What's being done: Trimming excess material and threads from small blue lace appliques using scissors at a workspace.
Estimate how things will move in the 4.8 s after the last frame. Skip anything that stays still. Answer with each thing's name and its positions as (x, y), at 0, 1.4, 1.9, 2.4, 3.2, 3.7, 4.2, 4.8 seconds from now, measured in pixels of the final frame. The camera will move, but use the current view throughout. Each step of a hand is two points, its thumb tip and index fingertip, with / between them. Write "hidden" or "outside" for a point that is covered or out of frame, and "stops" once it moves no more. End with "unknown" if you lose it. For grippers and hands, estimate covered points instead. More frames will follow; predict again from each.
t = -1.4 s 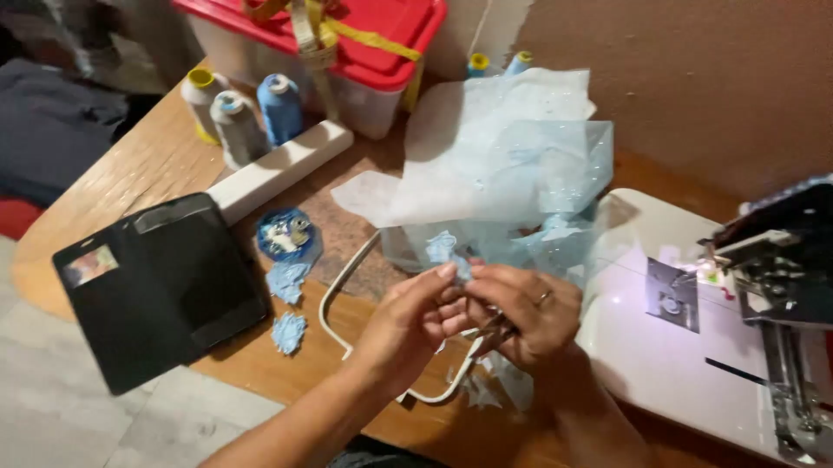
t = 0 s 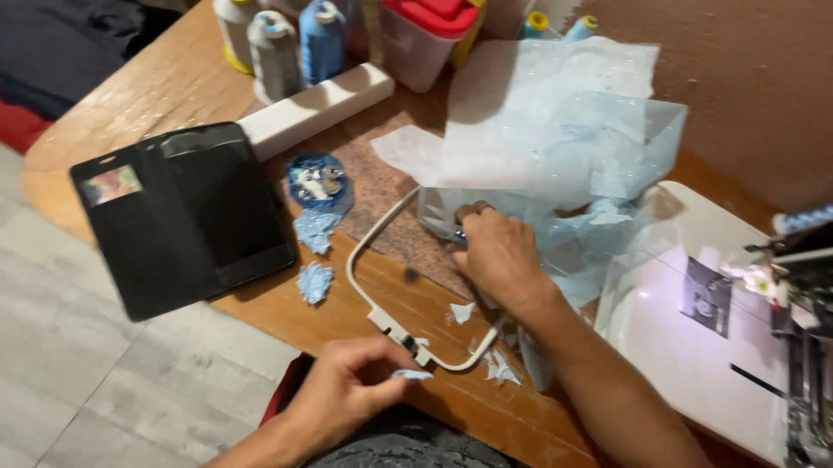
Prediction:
thread snips with dark blue handle: (461, 235) (515, 275) (499, 286) (483, 287) (480, 292) stops
small blue lace applique: hidden (459, 295) (449, 283) (441, 286) stops
small blue lace applique: (411, 374) (409, 267) stops
left hand: (413, 380)/(413, 377) (446, 295)/(457, 308) (447, 283)/(447, 281) (437, 279)/(438, 280) (433, 276)/(442, 287) (435, 279)/(440, 290) (435, 280)/(443, 290) (446, 292)/(444, 295)
right hand: (453, 252)/(469, 227) (470, 297)/(471, 284) (459, 292)/(462, 281) (468, 291)/(485, 268) stops

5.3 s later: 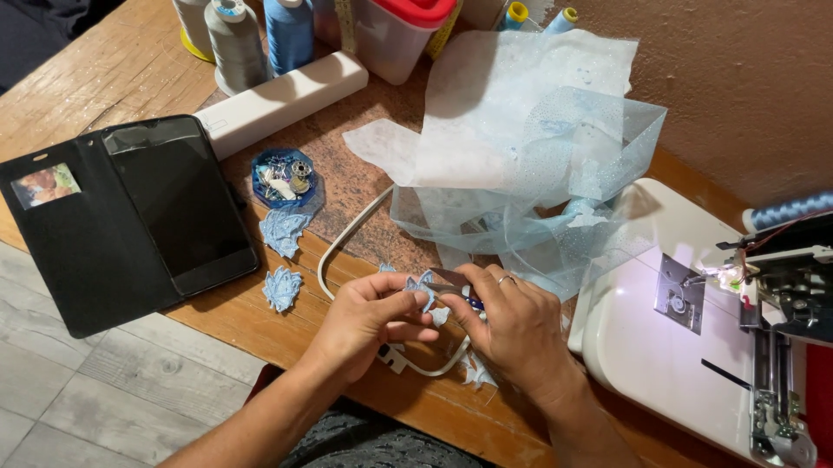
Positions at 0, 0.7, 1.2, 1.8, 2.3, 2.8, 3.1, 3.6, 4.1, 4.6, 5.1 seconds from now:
thread snips with dark blue handle: (457, 292) (451, 288) (479, 280) (465, 292) (455, 292) (474, 297) (466, 300) (465, 303) (453, 294) (467, 285) (461, 295)
left hand: (425, 294)/(426, 293) (427, 297)/(424, 295) (426, 293)/(418, 309) (421, 294)/(431, 302) (429, 312)/(430, 304) (425, 300)/(425, 295) (421, 291)/(424, 301) (424, 290)/(426, 296) (422, 286)/(429, 297) (421, 284)/(422, 293) (428, 295)/(431, 301)
right hand: (442, 296)/(463, 273) (440, 295)/(461, 276) (466, 294)/(483, 269) (453, 304)/(468, 278) (451, 303)/(459, 283) (464, 311)/(470, 288) (457, 314)/(468, 292) (458, 317)/(472, 293) (448, 305)/(467, 299) (456, 295)/(472, 284) (457, 303)/(464, 290)

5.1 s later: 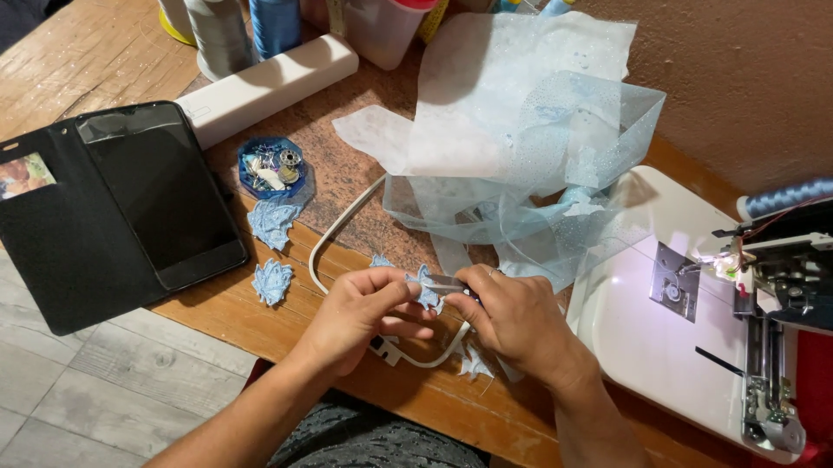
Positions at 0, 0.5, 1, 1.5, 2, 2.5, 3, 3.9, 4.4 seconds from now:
thread snips with dark blue handle: (454, 286) (452, 287) (458, 287) (451, 288) (486, 281) (498, 256) (498, 257) (464, 291) (459, 282)
small blue lace applique: (424, 287) (426, 289) (428, 290) (429, 291) (436, 313) (417, 269) (445, 280) (434, 284) (432, 285)
left hand: (421, 287)/(424, 292) (422, 289)/(424, 292) (424, 287)/(424, 295) (423, 290)/(421, 297) (433, 313)/(433, 320) (424, 279)/(422, 260) (421, 261)/(424, 263) (434, 275)/(434, 278) (429, 278)/(429, 280)
right hand: (451, 294)/(457, 281) (454, 291)/(456, 285) (453, 291)/(450, 285) (451, 292)/(449, 291) (452, 291)/(447, 251) (457, 270)/(465, 247) (457, 276)/(467, 251) (446, 295)/(463, 279) (444, 291)/(462, 277)

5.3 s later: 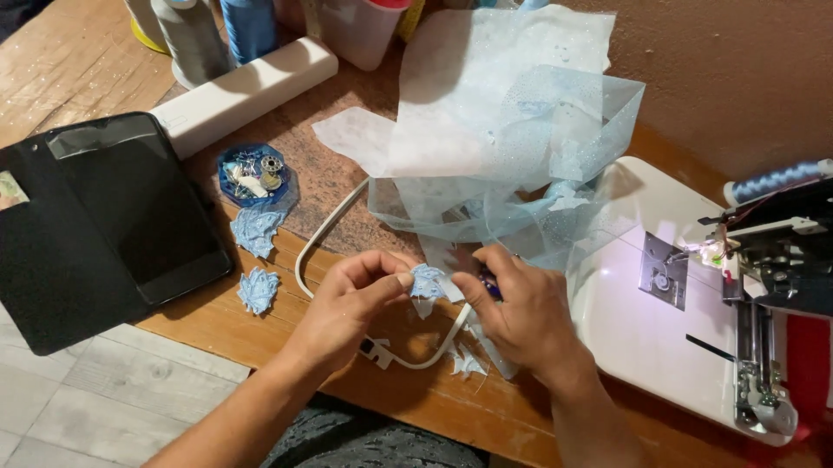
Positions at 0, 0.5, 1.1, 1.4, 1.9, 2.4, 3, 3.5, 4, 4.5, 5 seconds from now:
thread snips with dark blue handle: (482, 276) (461, 281) (459, 282) (458, 282) (457, 280) stops
right hand: (455, 275)/(476, 268) (439, 286)/(462, 275) (436, 285)/(459, 275) (439, 282)/(460, 273) (434, 281)/(458, 276) (436, 295)/(465, 294) (431, 290)/(448, 282) (430, 289)/(448, 284) (432, 289)/(453, 285) stops

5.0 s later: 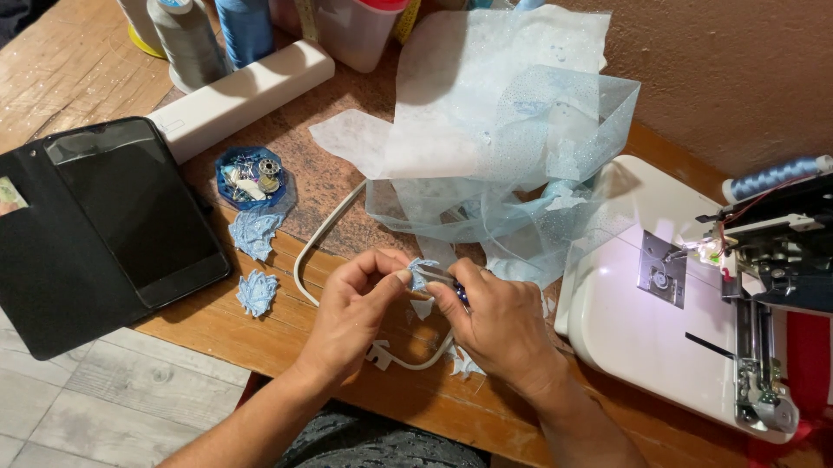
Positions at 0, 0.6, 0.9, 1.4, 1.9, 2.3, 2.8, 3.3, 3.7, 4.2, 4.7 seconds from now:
thread snips with dark blue handle: (449, 281) (446, 281) (446, 280) (481, 262) (468, 288) (464, 284) (460, 282) (468, 279) (467, 288) (459, 285) (452, 280)
left hand: (414, 271)/(415, 275) (418, 274)/(420, 278) (417, 274)/(419, 278) (416, 273)/(417, 279) (417, 277)/(419, 285) (415, 276)/(416, 281) (416, 278)/(417, 283) (414, 276)/(415, 281) (406, 269)/(405, 285) (411, 275)/(403, 290) (411, 282)/(409, 285)
right hand: (430, 286)/(452, 280) (429, 285)/(448, 278) (430, 285)/(448, 280) (463, 264)/(459, 266) (448, 287)/(463, 283) (447, 286)/(462, 288) (443, 281)/(459, 285) (449, 275)/(463, 278) (449, 291)/(476, 284) (441, 290)/(470, 293) (434, 288)/(456, 280)

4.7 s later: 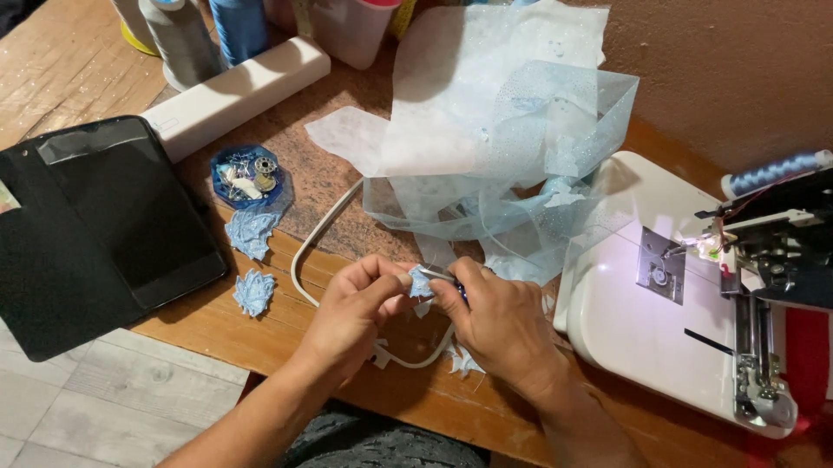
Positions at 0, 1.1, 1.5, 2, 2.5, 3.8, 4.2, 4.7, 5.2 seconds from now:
thread snips with dark blue handle: (449, 278) (480, 248) (493, 255) (485, 260) (482, 273) (489, 258) (483, 260) (475, 271) (483, 271)
small blue lace applique: (419, 282) (421, 283) (418, 285) (417, 286) (412, 282) (407, 271) (423, 275) (426, 308) (424, 296)
left hand: (408, 280)/(406, 284) (411, 281)/(414, 285) (407, 285)/(407, 292) (405, 286)/(406, 292) (401, 279)/(402, 286) (395, 268)/(394, 273) (407, 285)/(411, 286) (417, 311)/(416, 309) (422, 299)/(419, 309)
right hand: (432, 286)/(454, 278) (472, 260)/(473, 221) (466, 249)/(477, 229) (452, 262)/(467, 227) (444, 285)/(467, 249) (476, 250)/(467, 256) (445, 278)/(461, 260) (442, 297)/(453, 282) (435, 292)/(465, 274)

